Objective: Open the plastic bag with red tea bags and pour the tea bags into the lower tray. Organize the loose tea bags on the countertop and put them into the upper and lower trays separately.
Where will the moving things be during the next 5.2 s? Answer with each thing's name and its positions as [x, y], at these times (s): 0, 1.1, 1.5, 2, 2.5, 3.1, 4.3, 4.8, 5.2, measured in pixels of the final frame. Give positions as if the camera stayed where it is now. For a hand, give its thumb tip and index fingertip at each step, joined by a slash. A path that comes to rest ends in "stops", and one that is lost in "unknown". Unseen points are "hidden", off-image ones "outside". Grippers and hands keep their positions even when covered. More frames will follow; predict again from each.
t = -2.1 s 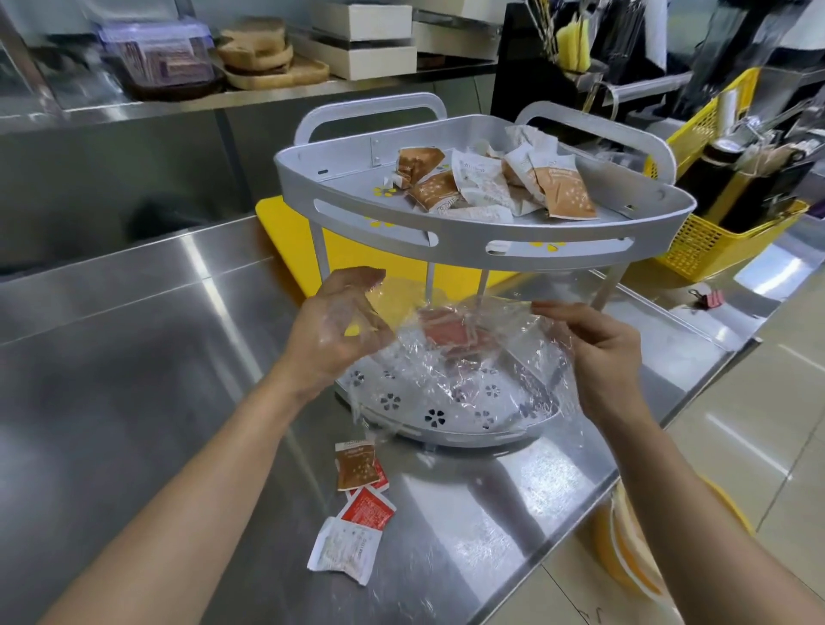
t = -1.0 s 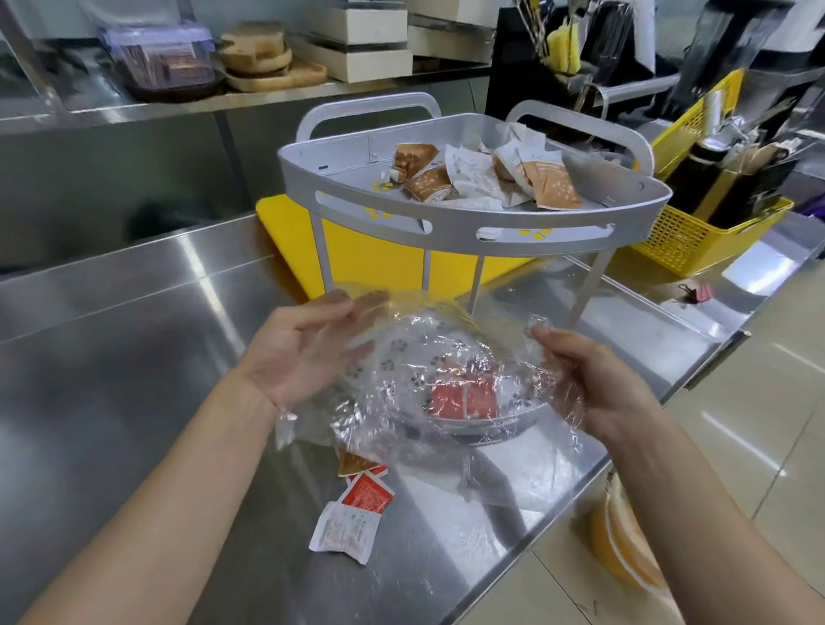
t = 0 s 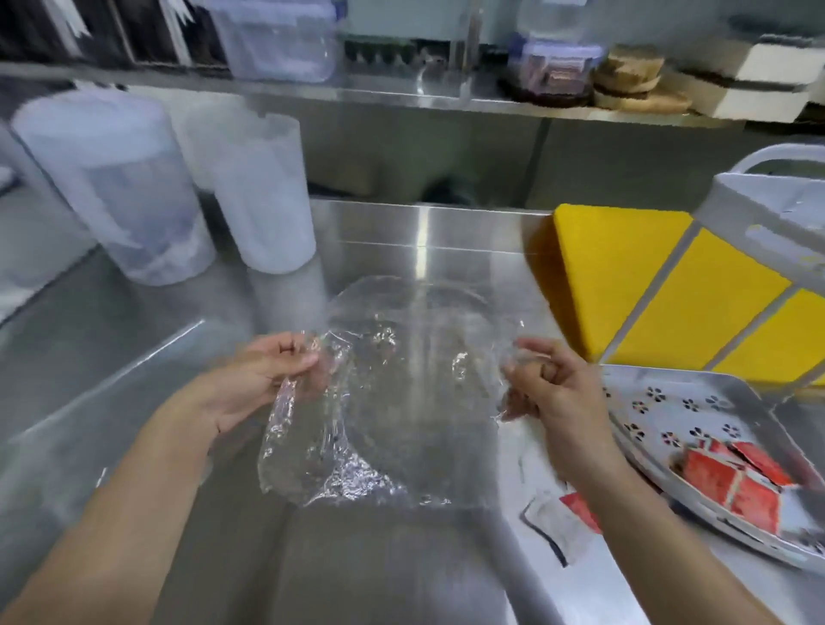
crinkled clear plastic bag: [393, 399] [227, 457] [212, 439] stops
brown and white tea bags: [557, 522] [557, 522] [557, 522] [557, 522] [557, 522] [595, 476] [586, 460] [528, 426] [513, 438]
red tea bags: [580, 510] [580, 510] [580, 510] [580, 510] [580, 510] [580, 510] [579, 478] [583, 478] [561, 486]
left hand: [324, 362]/[320, 365] [136, 511]/[97, 480] [297, 380]/[271, 351] [579, 477]/[567, 425] [578, 494]/[552, 474] [591, 475]/[590, 450] [607, 493]/[583, 417] [530, 428]/[531, 418] [510, 437]/[513, 430]
right hand: [501, 366]/[511, 340] [267, 426]/[275, 407] [352, 380]/[363, 363] [575, 487]/[603, 462] [577, 501]/[590, 508] [587, 504]/[593, 511] [605, 488]/[620, 491] [593, 467]/[593, 457] [545, 477]/[563, 460]

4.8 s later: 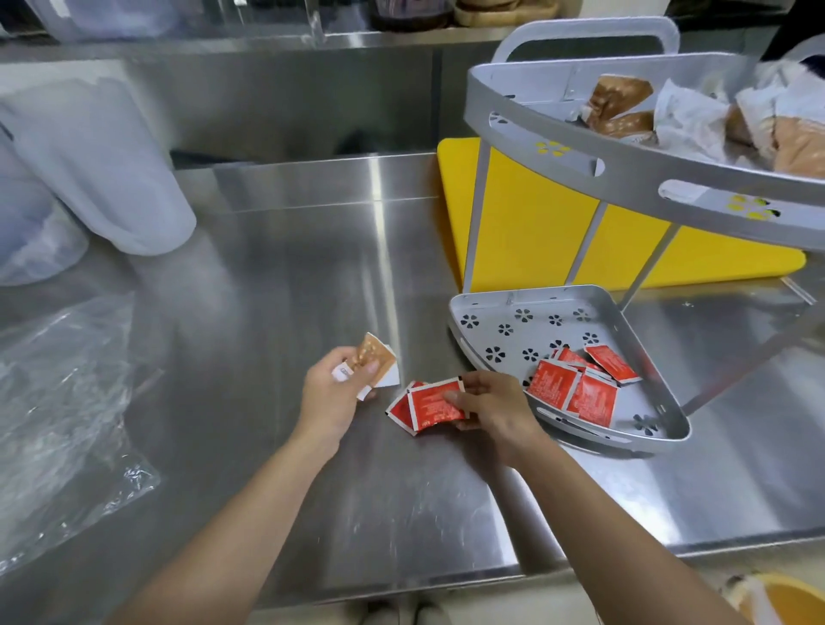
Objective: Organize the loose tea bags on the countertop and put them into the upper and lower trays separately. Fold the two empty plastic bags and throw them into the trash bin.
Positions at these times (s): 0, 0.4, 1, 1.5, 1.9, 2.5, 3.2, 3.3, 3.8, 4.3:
crinkled clear plastic bag: [62, 432] [62, 432] [62, 432] [62, 432] [62, 432] [62, 432] outside outside outside outside
clear zip plastic bag: [45, 406] [45, 406] [45, 406] [45, 406] [45, 406] [45, 406] [45, 406] [45, 406] [45, 406] [37, 429]
brown and white tea bags: [370, 363] [361, 377] [396, 286] [692, 68] [626, 98] hidden hidden hidden hidden hidden
red tea bags: [428, 405] [415, 416] [475, 372] [567, 367] [598, 398] hidden hidden hidden hidden hidden
left hand: [378, 365]/[376, 356] [359, 377]/[362, 370] [388, 291]/[390, 280] [717, 22]/outside [541, 71]/[520, 22] [48, 357]/[21, 343] outside outside [6, 482]/outside [61, 478]/[67, 475]
right hand: [443, 393]/[448, 383] [405, 410]/[427, 391] [463, 358]/[478, 354] [562, 335]/[593, 325] [489, 331]/[532, 286] [169, 381]/[207, 321] [111, 386]/[99, 382] [117, 365]/[100, 361] [105, 336]/[90, 331] [125, 373]/[117, 372]

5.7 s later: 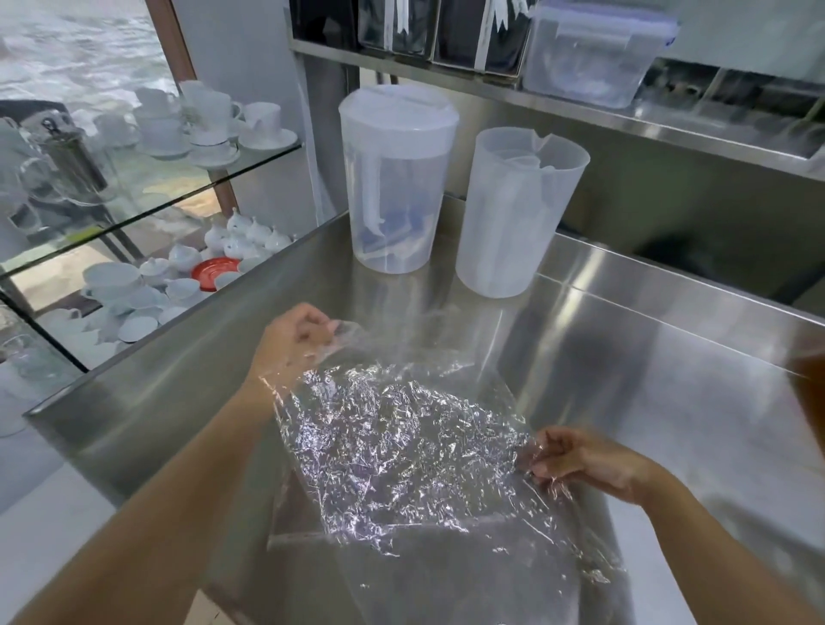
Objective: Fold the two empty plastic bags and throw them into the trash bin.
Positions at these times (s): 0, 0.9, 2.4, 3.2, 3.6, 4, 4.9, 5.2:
crinkled clear plastic bag: [419, 451] [459, 476] [512, 465] [578, 468] [607, 513] [680, 533] outside hidden
clear zip plastic bag: [412, 483] [453, 489] [504, 481] [546, 463] [569, 501] [617, 505] outside outside
left hand: [335, 333]/[334, 334] [348, 304]/[284, 299] [465, 426]/[406, 388] [480, 390]/[435, 363] [482, 422]/[478, 416] [497, 432]/[512, 419] [681, 525]/[771, 620] [632, 407]/[719, 450]
right hand: [533, 484]/[523, 461] [511, 419]/[511, 415] [550, 444]/[567, 440] [645, 442]/[643, 443] [666, 473]/[678, 475] [715, 495]/[692, 468] outside/[782, 620] outside

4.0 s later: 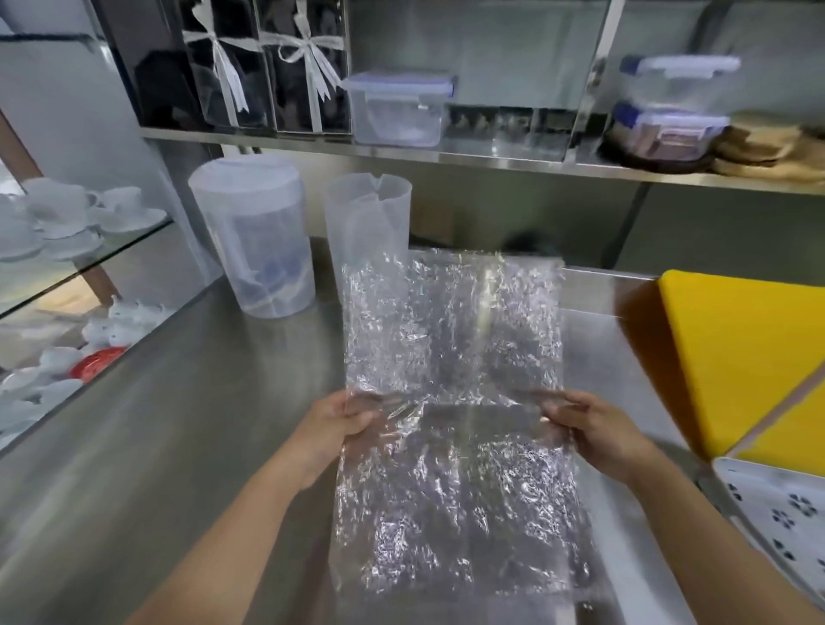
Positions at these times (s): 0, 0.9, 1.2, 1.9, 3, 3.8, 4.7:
crinkled clear plastic bag: [458, 425] [558, 541] [562, 467] [538, 465] [577, 603] [597, 526] outside
clear zip plastic bag: [458, 438] [549, 549] [556, 478] [530, 469] [567, 600] [586, 525] outside
left hand: [373, 417]/[382, 403] [480, 428]/[523, 463] [426, 354]/[490, 367] [492, 446]/[479, 434] [569, 558]/[566, 543] [579, 539]/[569, 496] outside/[672, 610]
right hand: [533, 411]/[524, 399] [582, 480]/[564, 474] [615, 433]/[619, 420] [614, 469]/[612, 446] [631, 496]/[599, 458] [625, 528]/[624, 525] [792, 620]/[778, 622]

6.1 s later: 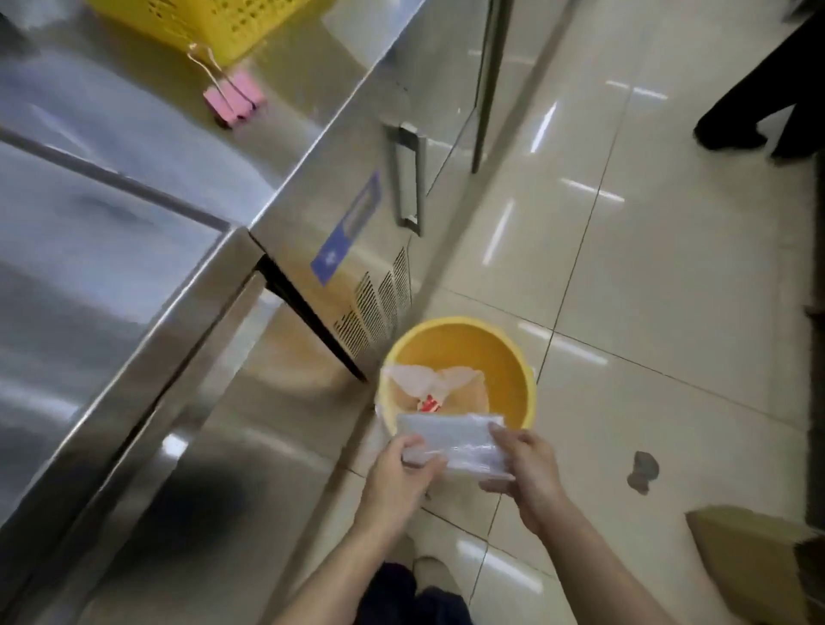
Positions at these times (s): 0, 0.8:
crinkled clear plastic bag: [454, 442] [434, 408]
clear zip plastic bag: [454, 445] [434, 410]
left hand: [443, 452]/[430, 439] [417, 416]/[409, 383]
right hand: [485, 429]/[487, 437] [446, 411]/[466, 391]

